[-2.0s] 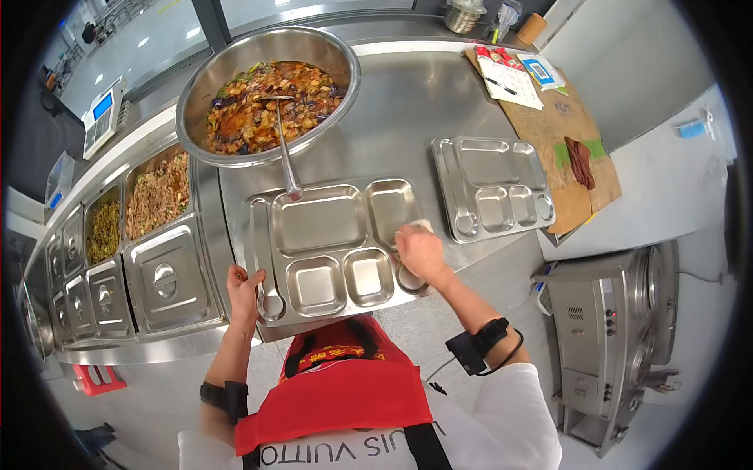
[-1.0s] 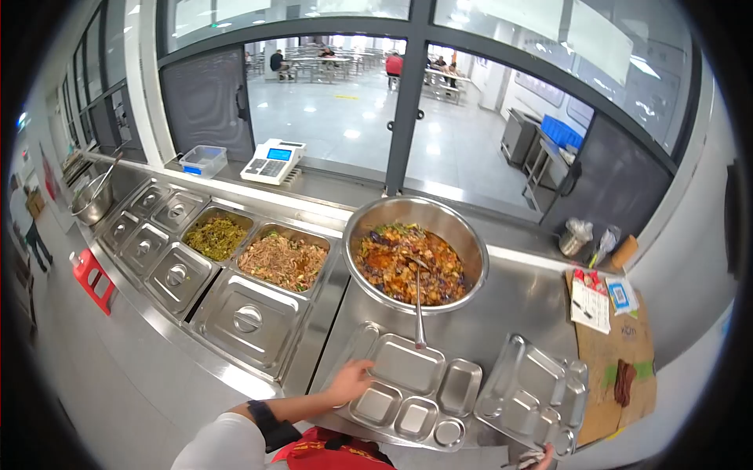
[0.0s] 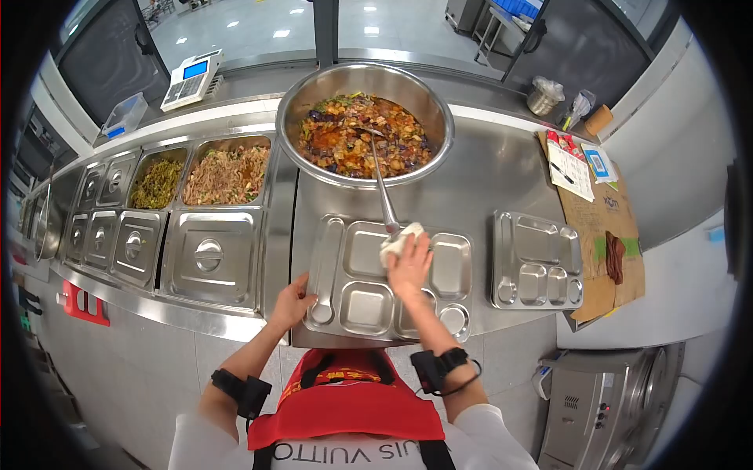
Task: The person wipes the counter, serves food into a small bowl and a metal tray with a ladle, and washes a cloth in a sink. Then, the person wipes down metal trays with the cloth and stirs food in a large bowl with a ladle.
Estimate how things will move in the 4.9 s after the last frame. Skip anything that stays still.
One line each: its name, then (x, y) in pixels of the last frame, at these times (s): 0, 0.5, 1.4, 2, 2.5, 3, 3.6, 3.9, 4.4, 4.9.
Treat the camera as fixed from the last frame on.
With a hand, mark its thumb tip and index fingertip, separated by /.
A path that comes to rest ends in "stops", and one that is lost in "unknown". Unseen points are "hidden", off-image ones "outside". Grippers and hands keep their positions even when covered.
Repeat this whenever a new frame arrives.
white wiping cloth: (400, 241) (369, 278) (467, 301) (460, 314) (458, 358) (531, 335) (476, 276) (392, 238) (345, 308) (403, 305)
metal compartment tray: (389, 280) (389, 280) (389, 280) (385, 275) (454, 278) (539, 275) (539, 261) stops
metal compartment tray: hidden hidden hidden hidden (405, 282) (405, 282) (405, 282) (394, 282) (388, 275) (378, 266)
left hand: (314, 300)/(308, 275) (308, 301)/(298, 278) (297, 287)/(293, 278) (320, 281)/(319, 266) (387, 289)/(383, 274) (308, 271)/(304, 252) (328, 298)/(322, 296) (325, 301)/(317, 298) (324, 297)/(319, 294) (321, 288)/(322, 282)
right hand: (394, 254)/(412, 234) (371, 291)/(371, 273) (466, 294)/(472, 291) (479, 306)/(478, 295) (471, 334)/(457, 330) (550, 316)/(542, 314) (484, 267)/(485, 259) (358, 258)/(378, 235) (359, 316)/(358, 316) (408, 302)/(404, 295)

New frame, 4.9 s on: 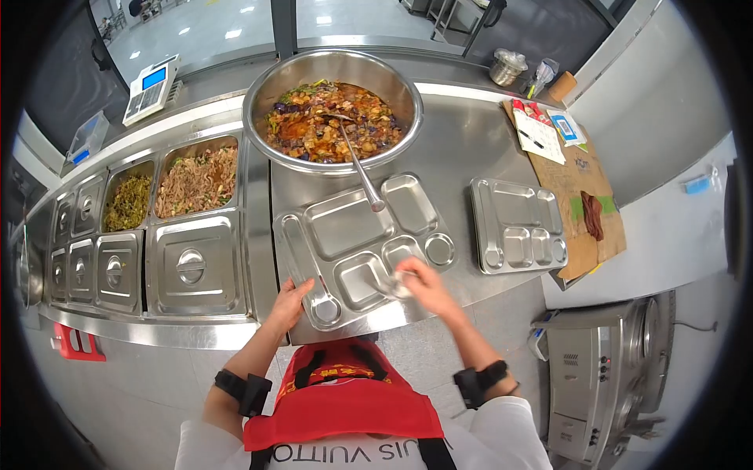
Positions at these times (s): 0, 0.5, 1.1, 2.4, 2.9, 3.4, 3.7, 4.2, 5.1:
white wiping cloth: (397, 284) (421, 313) (441, 332) (503, 343) (460, 310) (348, 363) (283, 383) (152, 380) (72, 363)
metal compartment tray: (365, 249) (363, 252) (413, 262) (495, 242) (377, 256) (329, 246) stops
stack of metal trays: (518, 229) (518, 229) (518, 229) (518, 229) (379, 258) (336, 249) stops
left hand: (311, 280)/(310, 275) (295, 277)/(293, 270) (333, 280)/(322, 270) (436, 266)/(428, 260) (308, 283)/(293, 263) (256, 383)/(263, 385) (242, 435)/(250, 430) (183, 448)/(189, 442) (114, 442)/(120, 442)
right hand: (402, 281)/(396, 274) (412, 326)/(415, 323) (445, 335)/(449, 331) (519, 332)/(521, 325) (461, 287)/(462, 280) (385, 328)/(379, 328) (266, 368)/(267, 369) (138, 366)/(141, 370) (65, 357)/(66, 356)

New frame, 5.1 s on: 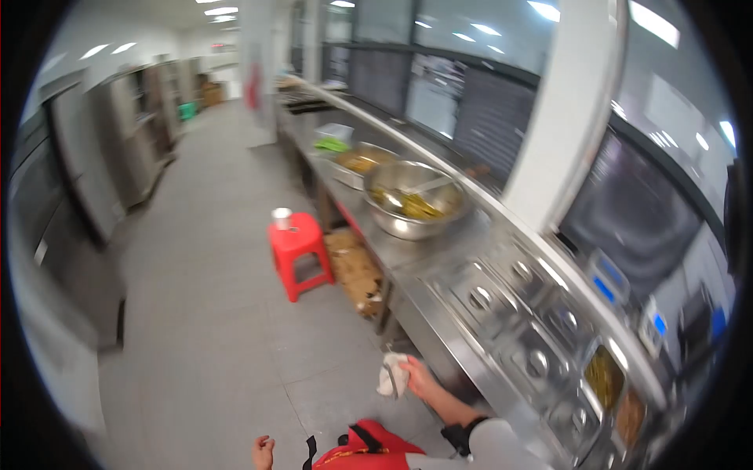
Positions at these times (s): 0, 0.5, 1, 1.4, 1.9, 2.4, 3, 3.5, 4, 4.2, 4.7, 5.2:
white wiping cloth: (393, 375) (393, 281) (399, 257) stops
large steel bowl of chopped green vegetables: (413, 200) (413, 200) (413, 200) (413, 200) (413, 200) (413, 200) (405, 216) (436, 213) (536, 348) (552, 373) (549, 377) (545, 393)
long steel ladle with wooden handle: (429, 186) (429, 186) (429, 186) (429, 186) (429, 186) (436, 199) (428, 229) (468, 230) (570, 391) (574, 418) (572, 423) (568, 411)
left hand: (275, 449)/(270, 443) (240, 343)/(241, 346) (262, 264)/(265, 264) (325, 218)/(331, 221) (360, 209)/(362, 213) (375, 203)/(369, 196) (360, 198)/(360, 194) (379, 187)/(386, 181) (489, 293)/(497, 287) (526, 325)/(533, 317) (524, 354)/(534, 336) (512, 411)/(512, 390)
right hand: (399, 363)/(393, 357) (411, 273)/(412, 274) (421, 253)/(438, 257) (484, 215)/(494, 205) (472, 184)/(465, 174) (473, 210)/(470, 202) (436, 238)/(444, 241) (455, 253)/(465, 257) (541, 421)/(549, 420) (545, 448)/(552, 447) (547, 455)/(545, 448) (590, 446)/(598, 426)

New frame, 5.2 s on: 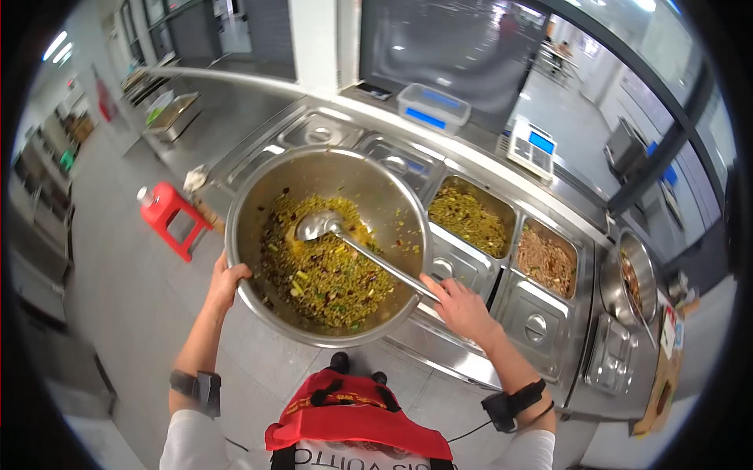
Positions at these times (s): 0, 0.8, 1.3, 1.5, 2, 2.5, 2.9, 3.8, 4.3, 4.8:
large steel bowl of chopped green vegetables: (327, 246) (305, 255) (301, 261) (301, 259) (304, 257) (306, 260) (334, 252) (368, 244) (368, 246) (375, 244)
long steel ladle with wooden handle: (382, 263) (318, 300) (388, 278) (401, 311) (361, 370) (365, 355) (420, 324) (516, 237) (510, 253) (460, 263)
left hand: (247, 270)/(247, 247) (246, 313)/(236, 294) (231, 314)/(223, 290) (233, 308)/(226, 281) (233, 304)/(226, 276) (238, 305)/(234, 289) (268, 295)/(262, 283) (305, 292)/(298, 277) (308, 296)/(301, 281) (319, 291)/(308, 268)
right hand: (438, 310)/(425, 279) (354, 360)/(341, 325) (421, 344)/(412, 313) (424, 362)/(422, 331) (383, 413)/(370, 394) (381, 390)/(372, 378) (443, 353)/(439, 347) (525, 264)/(523, 248) (513, 272)/(515, 258) (482, 304)/(477, 270)

